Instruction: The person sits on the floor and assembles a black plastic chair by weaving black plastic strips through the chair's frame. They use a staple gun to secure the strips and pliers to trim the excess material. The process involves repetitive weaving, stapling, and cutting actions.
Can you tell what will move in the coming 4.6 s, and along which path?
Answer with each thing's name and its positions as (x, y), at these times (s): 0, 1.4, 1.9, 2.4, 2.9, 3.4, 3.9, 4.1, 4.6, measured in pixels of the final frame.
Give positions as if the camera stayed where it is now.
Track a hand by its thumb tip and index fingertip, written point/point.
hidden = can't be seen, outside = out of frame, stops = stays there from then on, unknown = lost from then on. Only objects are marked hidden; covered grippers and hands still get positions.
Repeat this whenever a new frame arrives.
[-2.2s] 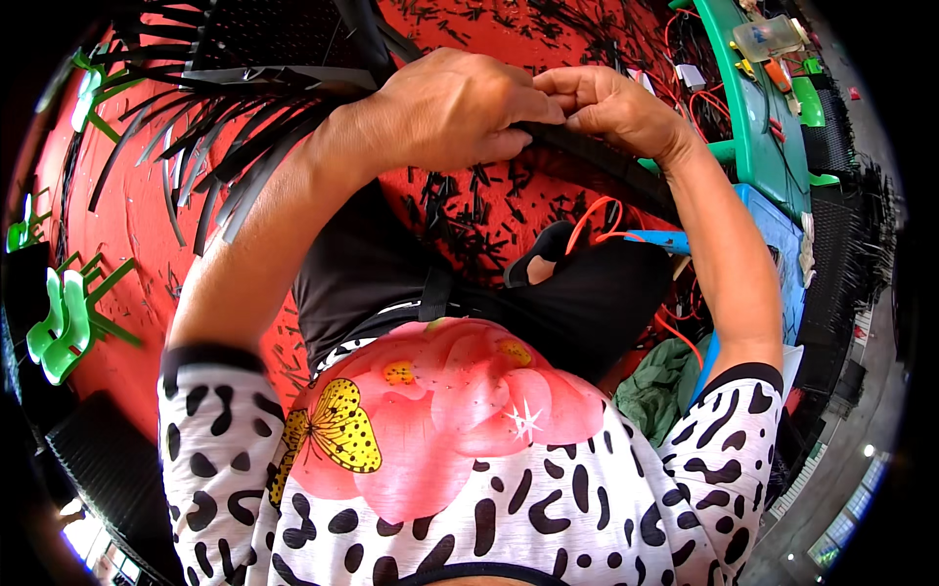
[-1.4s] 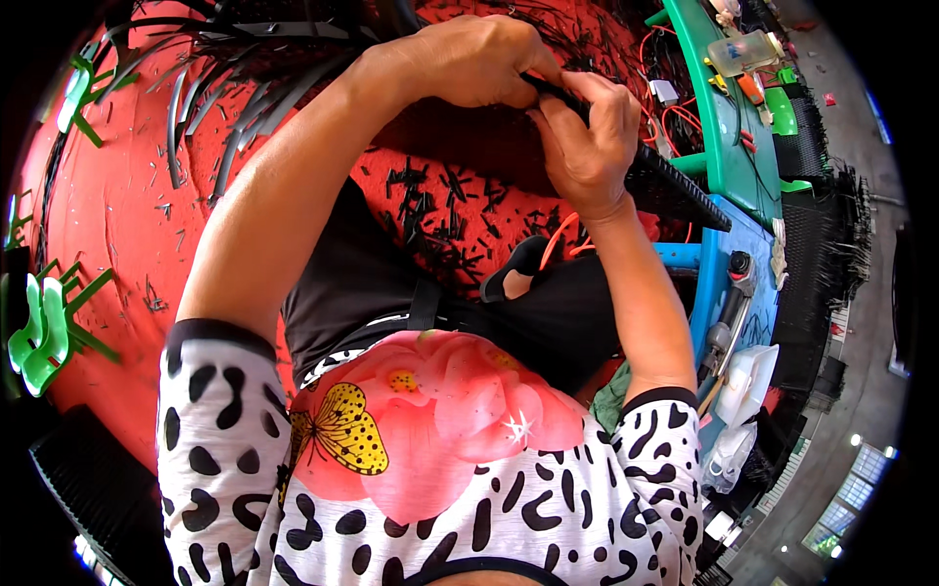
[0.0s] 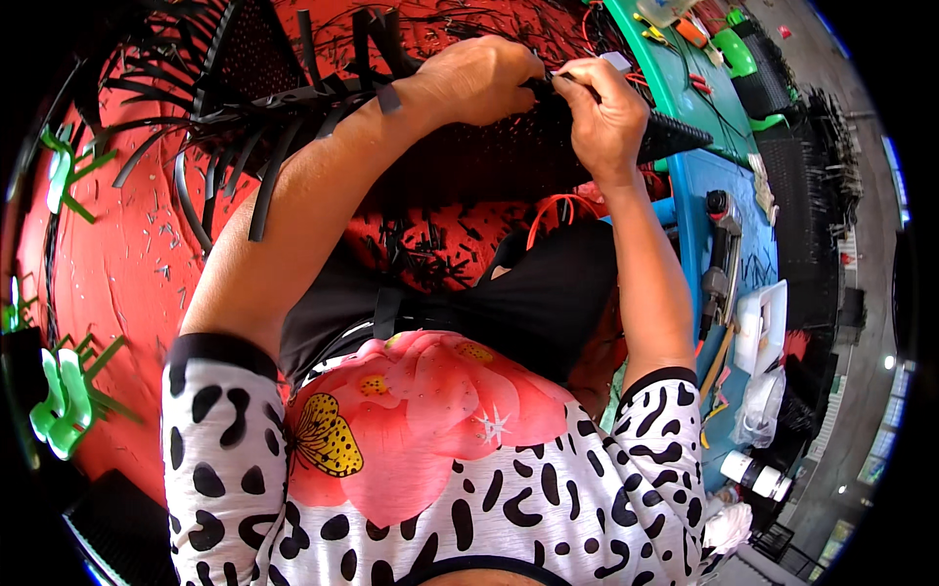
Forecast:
black woven plastic chair: (440, 158) (471, 121) (481, 114) (501, 101) (516, 110) (491, 100) (478, 107) (475, 102) (465, 102)
gray pneumatic staple gun: (720, 246) (720, 246) (720, 246) (720, 246) (721, 237) (736, 228) (622, 128) (594, 128) (535, 127)
black plastic strip: (549, 81) (549, 38) hidden hidden hidden outside (552, 0) hidden hidden
left hand: (521, 99)/(534, 76) (535, 39)/(521, 29) (538, 15)/(522, 8) (537, 5)/outside outside (547, 13)/(524, 4) (547, 17)/(524, 10) (546, 17)/(522, 10) (539, 20)/(517, 10)
right hand: (554, 76)/(566, 79) (545, 54)/(569, 31) (553, 38)/(574, 21) (602, 121)/(620, 106) (708, 252)/(726, 263) (717, 252)/(735, 245) (600, 167)/(608, 165) (553, 169)/(568, 174) (518, 173)/(555, 121)

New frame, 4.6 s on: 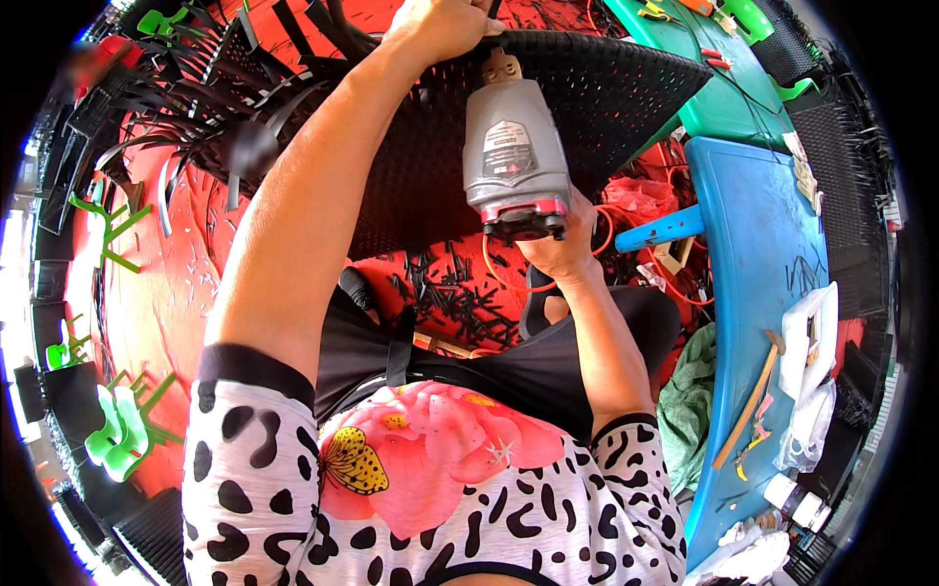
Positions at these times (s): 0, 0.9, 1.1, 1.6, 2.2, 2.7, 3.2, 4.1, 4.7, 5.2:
black woven plastic chair: (433, 146) (428, 157) (432, 162) (430, 168) (437, 174) (497, 174) (509, 188) (471, 219) (411, 208) (449, 230)
gray pneumatic staple gun: (516, 158) (544, 174) (552, 173) (557, 181) (574, 222) (766, 228) (775, 251) (764, 254) stops
yellow-handled cutting pliers: (750, 450) (750, 450) (750, 450) (750, 450) (750, 450) (750, 450) (750, 450) (770, 430) (571, 328) (602, 180)
left hand: (494, 31)/(465, 27) (494, 37)/(463, 33) (495, 40)/(465, 35) (496, 38)/(464, 40) (493, 38)/(457, 45) (468, 96)/(455, 75) (425, 117)/(434, 96) (471, 148)/(480, 86) (544, 293)/(553, 279) (480, 134)/(473, 89)
right hand: (505, 214)/(533, 151) (593, 196)/(570, 140) (614, 186)/(581, 135) (632, 187)/(594, 138) (644, 235)/(617, 167) (744, 261)/(765, 242) (748, 249)/(773, 247) (767, 438)/(768, 434) (521, 368)/(565, 263) (579, 225)/(620, 162)

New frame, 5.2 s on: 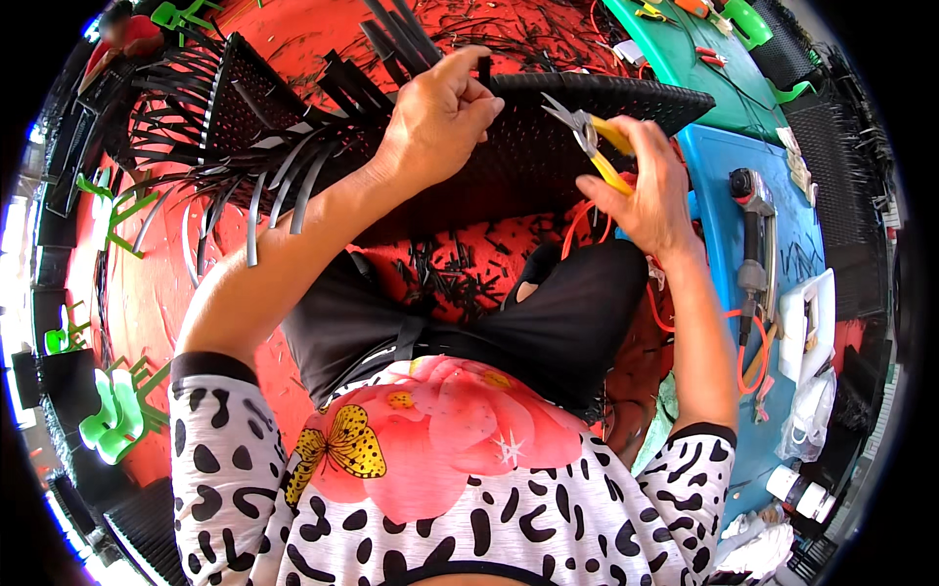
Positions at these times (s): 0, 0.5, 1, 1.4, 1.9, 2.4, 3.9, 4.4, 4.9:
black woven plastic chair: (462, 179) (399, 169) (399, 169) (399, 169) (399, 169) (399, 169) (451, 171) (455, 169) (446, 175)
yellow-handled cutting pliers: (599, 144) (569, 107) (560, 110) (555, 112) (558, 113) (549, 107) (765, 407) (757, 441) (746, 440)
black plastic strip: (484, 70) (484, 120) (493, 127) (493, 130) (496, 134) (506, 133) hidden hidden hidden
left hand: (491, 99)/(486, 64) (481, 147)/(492, 125) (494, 153)/(504, 125) (498, 150)/(504, 126) (503, 148)/(507, 125) (514, 138)/(513, 120) (484, 101)/(460, 85) (482, 96)/(455, 85) (449, 99)/(447, 76)
right hand: (579, 183)/(614, 128) (574, 119)/(609, 81) (579, 113)/(605, 81) (575, 112)/(599, 84) (576, 114)/(602, 86) (579, 101)/(591, 81) (751, 404)/(775, 411) (747, 432)/(762, 450) (753, 429)/(764, 448)

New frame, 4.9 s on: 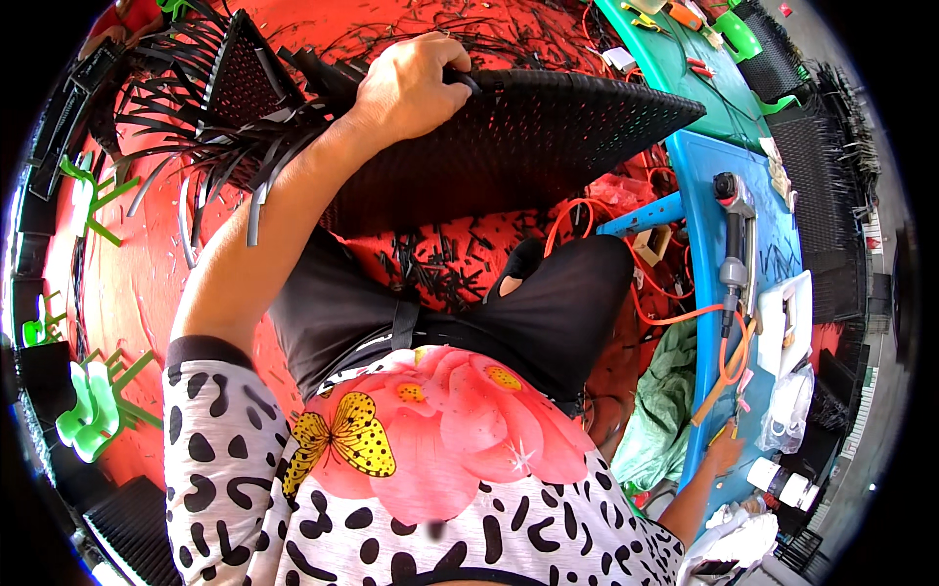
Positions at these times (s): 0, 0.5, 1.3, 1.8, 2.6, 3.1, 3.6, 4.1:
black woven plastic chair: (448, 161) (436, 162) (425, 161) (440, 155) (447, 178) (437, 185) (438, 204) (480, 180)
black plastic strip: hidden hidden hidden hidden (544, 18) (553, 38) (497, 30) (484, 54)
left hand: (456, 88)/(456, 66) (460, 94)/(451, 72) (460, 84)/(447, 76) (460, 62)/(460, 55) (497, 88)/(512, 60) (477, 118)/(466, 106) (486, 137)/(463, 124) (491, 148)/(460, 134)
right hand: (732, 419)/(744, 438) (640, 177)/(645, 154) (490, 76)/(492, 66) (508, 68)/(495, 53) (504, 74)/(511, 75) (533, 68)/(516, 100) (482, 54)/(494, 92) (461, 44)/(485, 61)

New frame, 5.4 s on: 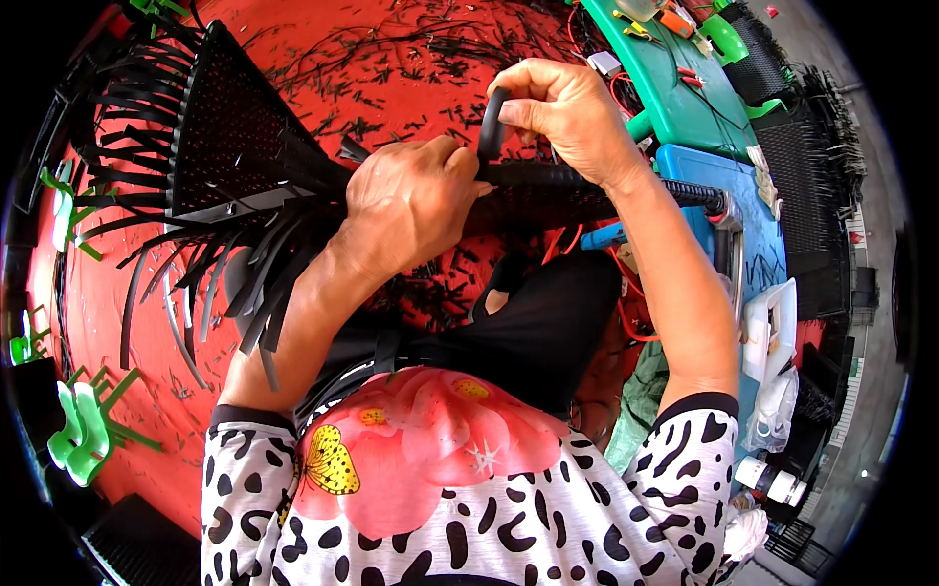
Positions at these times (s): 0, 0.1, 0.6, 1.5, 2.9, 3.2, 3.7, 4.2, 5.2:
black woven plastic chair: (484, 208) (486, 208) (482, 209) (457, 212) (437, 211) (430, 210) stops
black plastic strip: (491, 122) (490, 124) (489, 131) (512, 214) (531, 172) (536, 142) (537, 143) (525, 164) (527, 166)
left hand: (482, 188)/(455, 178) (479, 188)/(452, 177) (476, 189)/(455, 177) (475, 154)/(469, 127) (477, 141)/(487, 120) stops
right hand: (495, 109)/(485, 97) (491, 111)/(484, 101) (485, 134)/(478, 128) (526, 292)/(529, 283) (518, 185)/(515, 187) (533, 154)/(527, 142) (534, 151)/(532, 137) (514, 171)/(528, 167) (511, 159)/(519, 150)

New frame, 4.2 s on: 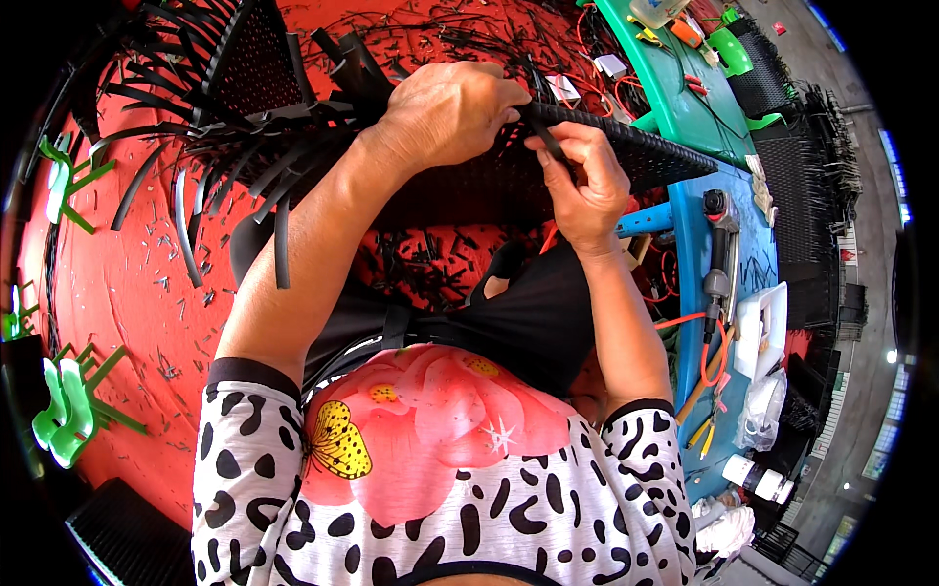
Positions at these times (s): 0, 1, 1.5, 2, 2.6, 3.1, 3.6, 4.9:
black woven plastic chair: (455, 180) (450, 183) (450, 185) (458, 183) (456, 187) (460, 198) (371, 178) (497, 174)
black plastic strip: (552, 144) (552, 146) (550, 144) (542, 121) (534, 124) (544, 133) hidden (531, 98)
left hand: (506, 116)/(514, 96) (506, 117)/(514, 99) (507, 119)/(515, 100) (515, 116)/(519, 97) (513, 120)/(521, 102) (513, 134)/(524, 114) (503, 186)/(528, 158) (494, 140)/(491, 123)
right hand: (541, 150)/(555, 147) (537, 139)/(548, 131) (533, 141)/(542, 137) (532, 127)/(545, 120) (529, 134)/(548, 91) (554, 140)/(571, 97) (508, 164)/(492, 163) (556, 58)/(564, 39)

